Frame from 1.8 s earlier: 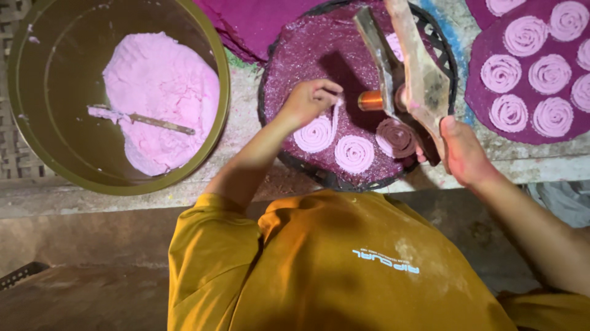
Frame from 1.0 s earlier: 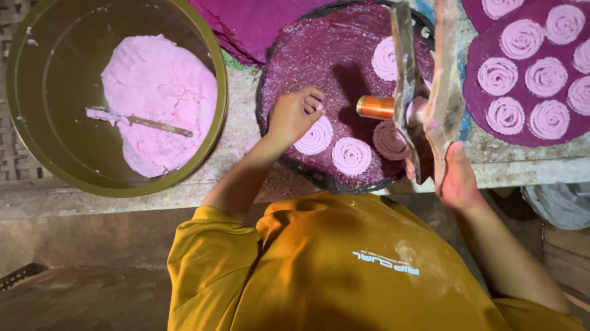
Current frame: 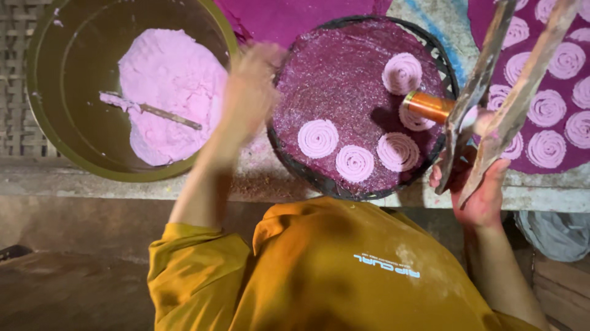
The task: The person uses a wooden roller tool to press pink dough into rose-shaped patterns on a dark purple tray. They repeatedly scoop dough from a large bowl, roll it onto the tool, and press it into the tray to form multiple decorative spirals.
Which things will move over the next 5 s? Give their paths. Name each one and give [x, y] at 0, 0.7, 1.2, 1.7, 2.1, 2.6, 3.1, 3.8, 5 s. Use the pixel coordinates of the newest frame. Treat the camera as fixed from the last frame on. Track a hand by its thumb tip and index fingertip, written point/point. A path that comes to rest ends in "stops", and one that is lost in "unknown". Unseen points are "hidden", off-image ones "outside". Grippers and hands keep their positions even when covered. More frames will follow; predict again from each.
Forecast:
wooden dough press with copper nozzle: [479, 118] [454, 119] [397, 94] [383, 85] [408, 80] [419, 86] [392, 94] [376, 69] [387, 61]
left hand: [261, 86]/[272, 63] [344, 104]/[351, 69] [326, 29]/[343, 42] [314, 20]/[329, 35] [327, 10]/[349, 25] [336, 19]/[358, 34] [308, 23]/[331, 38] outside/[317, 13] outside
right hand: [511, 163]/[448, 158] [492, 157]/[439, 145] [438, 110]/[438, 142] [418, 102]/[419, 130] [447, 94]/[450, 131] [463, 105]/[459, 141] [432, 112]/[433, 150] [416, 85]/[413, 114] [430, 89]/[427, 124]

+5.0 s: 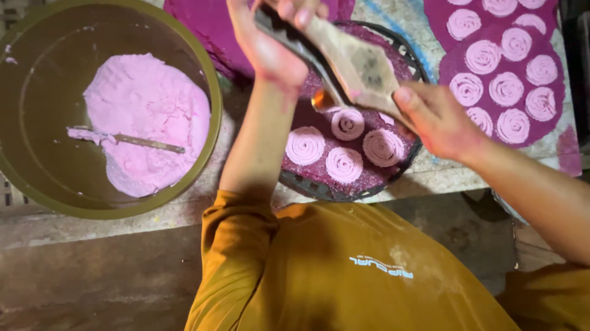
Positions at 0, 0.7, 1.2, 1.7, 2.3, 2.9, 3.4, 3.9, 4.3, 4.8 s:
wooden dough press with copper nozzle: [358, 70] [309, 121] [198, 169] [202, 161] [210, 160] [223, 150] [235, 145] stops
left hand: outside/[274, 1] [173, 44]/[207, 67] [35, 193]/[74, 196] [48, 182]/[83, 185] [69, 175]/[99, 177] [86, 158]/[114, 162] [103, 143]/[131, 151] [105, 145]/[131, 149] [104, 148]/[130, 154] [106, 148]/[132, 155]
right hand: [402, 93]/[403, 125] [435, 108]/[376, 137] [316, 152]/[311, 144] [330, 149]/[330, 146] [314, 154]/[319, 144] [352, 159]/[353, 153] [368, 152]/[372, 146] [373, 128]/[375, 123] [374, 136]/[376, 132] [372, 126]/[372, 119]

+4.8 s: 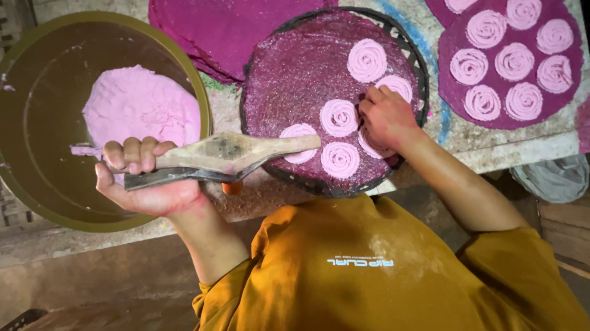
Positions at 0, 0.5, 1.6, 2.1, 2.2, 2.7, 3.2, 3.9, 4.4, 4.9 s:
wooden dough press with copper nozzle: [224, 155] [222, 158] [168, 286] [248, 189] [339, 118] [534, 125] [289, 239] [210, 289] [79, 158] [52, 167]
round black tray with dark purple liner: [335, 101] [335, 101] [335, 101] [335, 101] [335, 101] [330, 115] [206, 210] stops
wooden-handled dough knife: [89, 151] [89, 151] [89, 151] [89, 151] [89, 151] [89, 151] [89, 151] [89, 151] [89, 151] [105, 164]
left hand: [98, 168]/[123, 173] [95, 175]/[121, 176] outside [102, 181]/[147, 186] [237, 80]/[259, 64] [254, 132]/[243, 116] [306, 240]/[305, 206] [192, 248]/[199, 235] [111, 195]/[97, 168] [78, 167]/[40, 155]
right hand: [365, 119]/[364, 113] [372, 126]/[369, 111] [143, 140]/[128, 137] [305, 206]/[284, 180] [376, 174]/[366, 150] [517, 175]/[496, 146] [348, 267]/[336, 232] [258, 330]/[277, 289] [151, 103]/[123, 66] [178, 140]/[186, 141]

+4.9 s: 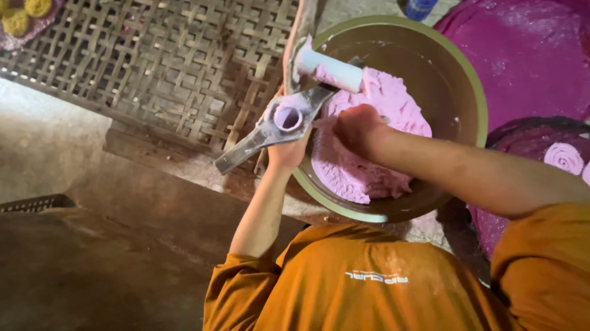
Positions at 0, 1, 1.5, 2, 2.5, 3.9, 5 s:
wooden dough press with copper nozzle: [295, 101] [340, 119] [337, 111] [337, 115] [341, 138] [311, 74] [196, 126]
wooden-handled dough knife: [330, 122] [418, 138] [428, 146] [433, 149] hidden [360, 103] [348, 156]
left hand: [313, 113]/[295, 88] [351, 137]/[343, 98] [340, 141]/[334, 98] [355, 135]/[338, 99] [356, 147]/[351, 120] [327, 87]/[305, 56] [239, 157]/[232, 149]
right hand: [354, 132]/[357, 136] [440, 146]/[424, 128] [481, 148]/[452, 137] [443, 163]/[425, 145] [386, 173]/[381, 161] [375, 128]/[372, 107] [300, 112]/[295, 111]

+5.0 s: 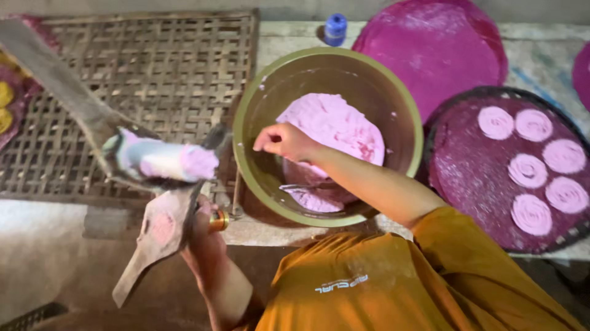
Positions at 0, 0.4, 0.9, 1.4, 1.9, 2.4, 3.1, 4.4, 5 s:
wooden dough press with copper nozzle: [161, 188] [367, 176] [501, 238] [577, 186] [533, 184] [503, 178] [514, 169] [521, 186] [509, 153]
left hand: [209, 207]/[201, 201] [336, 230]/[352, 200] [483, 249]/[492, 220] [551, 217]/[565, 160] [461, 151]/[467, 129] [427, 134]/[438, 131] [435, 114]/[451, 114] [435, 133]/[454, 131] [431, 90]/[454, 89]
right hand: [262, 151]/[257, 151] [442, 146]/[382, 103] [547, 268]/[568, 238] outside/[567, 217] [589, 195]/[538, 217] [545, 193]/[528, 224] [554, 191]/[533, 216] [574, 202]/[558, 237] [547, 173]/[525, 195]

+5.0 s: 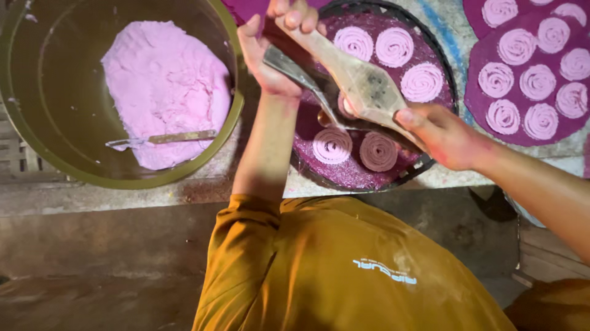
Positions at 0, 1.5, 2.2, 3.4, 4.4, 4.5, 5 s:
wooden dough press with copper nozzle: [361, 94] [472, 126] [384, 114] [379, 73] [359, 78] [372, 81] [365, 54]
left hand: [255, 16]/[280, 13] [300, 171]/[312, 153] [299, 90]/[320, 69] [283, 11]/[306, 16] [253, 4]/[282, 16] [268, 11]/[297, 21] outside
right hand: [406, 112]/[394, 135] [518, 184]/[440, 152] [441, 147]/[403, 161] [416, 84]/[416, 118] [398, 90]/[396, 127] [412, 93]/[406, 132] [400, 69]/[400, 99]

